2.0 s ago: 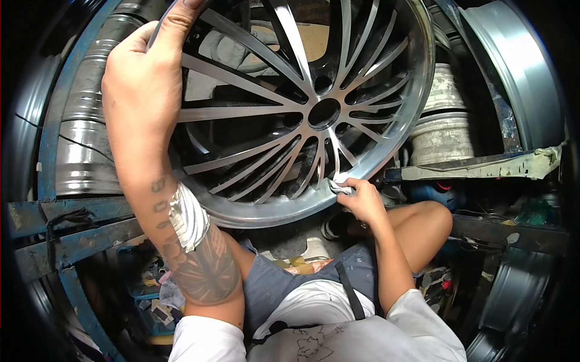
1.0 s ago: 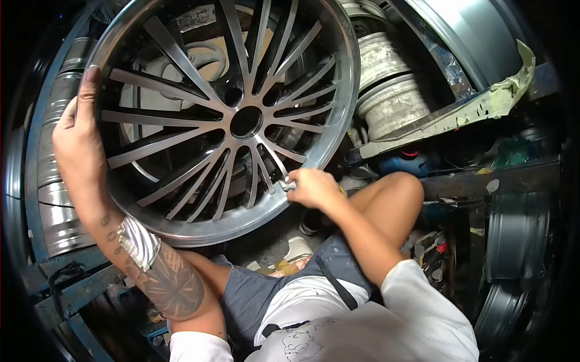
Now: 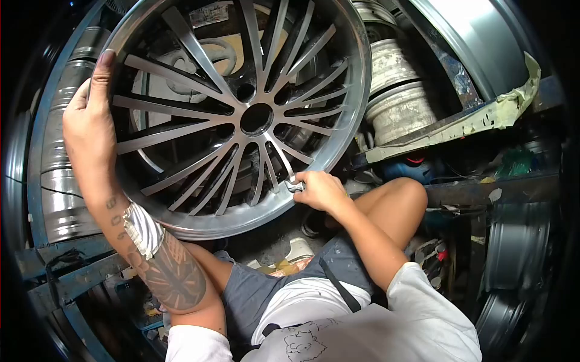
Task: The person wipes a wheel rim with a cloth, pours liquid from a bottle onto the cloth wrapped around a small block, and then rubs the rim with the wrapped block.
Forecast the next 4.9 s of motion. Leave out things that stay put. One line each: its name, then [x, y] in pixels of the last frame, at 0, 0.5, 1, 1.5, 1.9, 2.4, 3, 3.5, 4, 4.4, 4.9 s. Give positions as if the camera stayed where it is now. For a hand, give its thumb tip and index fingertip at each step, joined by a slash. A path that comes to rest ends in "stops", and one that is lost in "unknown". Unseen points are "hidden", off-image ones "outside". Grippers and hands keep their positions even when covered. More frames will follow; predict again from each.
silver and black multi-spoke wheel rim: [250, 112] [241, 111] [238, 113] [232, 113] [221, 120] [242, 113] [244, 113] [246, 114] [245, 112] [240, 109] [237, 104]
small gray-white cloth: [295, 186] [293, 185] [294, 185] [294, 185] [289, 190] [288, 191] [283, 191] [280, 190] [285, 190] [275, 194] [276, 192]
left hand: [108, 54]/[107, 69] [104, 55]/[104, 68] [104, 54]/[103, 72] [104, 53]/[104, 72] [102, 57]/[107, 82] [100, 57]/[97, 69] [97, 60]/[90, 64] [95, 58]/[93, 65] [98, 53]/[93, 67] [94, 68]/[92, 82] [101, 64]/[81, 83]
right hand: [297, 198]/[297, 185] [295, 197]/[296, 184] [295, 196]/[296, 184] [295, 195]/[295, 183] [293, 200]/[293, 185] [291, 202]/[292, 189] [290, 200]/[290, 191] [289, 201]/[291, 192] [297, 196]/[294, 191] [285, 203]/[283, 196] [285, 203]/[284, 193]

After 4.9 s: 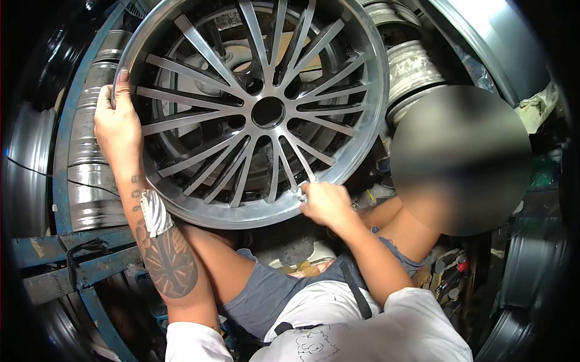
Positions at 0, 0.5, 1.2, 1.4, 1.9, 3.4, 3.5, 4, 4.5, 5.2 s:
small gray-white cloth: [300, 194] [303, 190] [309, 188] [312, 186] [306, 191] [317, 189] [307, 193] stops
left hand: [126, 70]/[107, 87] [121, 75]/[116, 93] [119, 78]/[121, 92] [120, 80]/[123, 95] [116, 82]/[112, 90] [120, 80]/[112, 93] [118, 82]/[113, 93] [120, 78]/[113, 88] [120, 81]/[109, 93] [118, 81]/[115, 93]
right hand: [309, 205]/[309, 195] [314, 197]/[313, 190] [312, 198]/[314, 187] [318, 196]/[319, 188] [312, 202]/[312, 189] [317, 200]/[320, 189] [310, 206]/[313, 193] [310, 199]/[312, 185] stops

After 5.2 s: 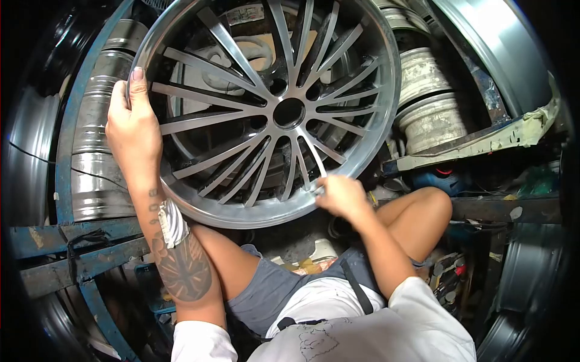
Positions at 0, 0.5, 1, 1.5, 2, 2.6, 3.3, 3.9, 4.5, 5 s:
small gray-white cloth: [316, 189] [315, 190] [316, 190] [316, 191] [315, 190] [318, 190] [315, 191] [325, 190] [327, 192] [332, 191]
left hand: [138, 65]/[130, 79] [137, 69]/[135, 83] [138, 67]/[125, 78] [138, 69]/[125, 81] [126, 70]/[129, 76] [129, 69]/[130, 77] [125, 69]/[131, 74] [132, 64]/[133, 75] [131, 66]/[138, 74] [126, 71]/[136, 77]

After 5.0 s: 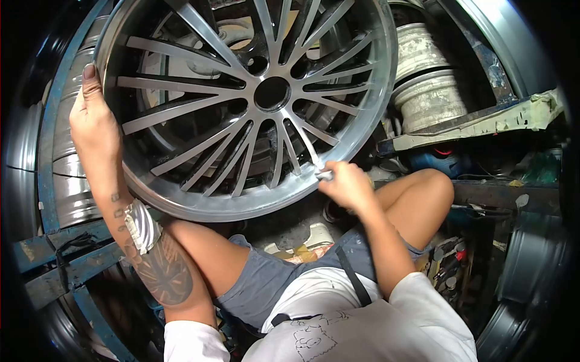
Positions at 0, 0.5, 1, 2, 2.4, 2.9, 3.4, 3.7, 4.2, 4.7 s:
small gray-white cloth: [324, 174] [325, 173] [331, 171] [313, 177] [328, 166] [318, 172] [318, 168] [306, 174] stops
right hand: [321, 187]/[322, 175] [325, 183]/[326, 171] [329, 182]/[330, 169] [316, 190]/[319, 175] [328, 177]/[326, 168] [320, 184]/[320, 172] [320, 180]/[320, 167] [313, 185]/[314, 173] [308, 188]/[308, 175] [309, 187]/[310, 174]

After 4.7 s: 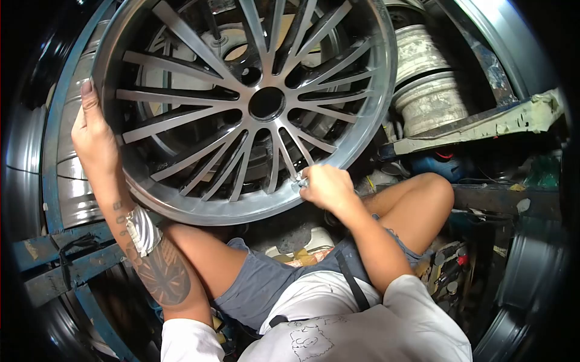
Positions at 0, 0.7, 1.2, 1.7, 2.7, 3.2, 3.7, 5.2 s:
silver and black multi-spoke wheel rim: [259, 98] [258, 97] [258, 96] [257, 96] [240, 97] [246, 94] [257, 98] [256, 97]
small gray-white cloth: [301, 181] [301, 183] [307, 178] [313, 173] [309, 177] stops
left hand: [86, 77]/[106, 77] [89, 78]/[104, 82] [91, 75]/[103, 79] [90, 79]/[99, 79] [89, 83]/[99, 94] [84, 92]/[99, 95] stops
right hand: [306, 192]/[308, 179] [305, 195]/[308, 181] [315, 190]/[316, 179] [318, 185]/[319, 174] [321, 187]/[316, 178] [321, 185]/[313, 177] [318, 189]/[312, 179] [317, 190]/[311, 179]

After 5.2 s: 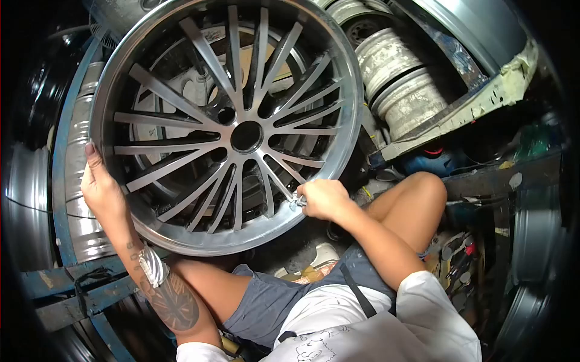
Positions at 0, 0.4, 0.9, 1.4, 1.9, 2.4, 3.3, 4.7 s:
small gray-white cloth: [298, 199] [301, 197] [307, 196] [298, 202] [297, 200] [316, 202] [304, 195] [303, 197]

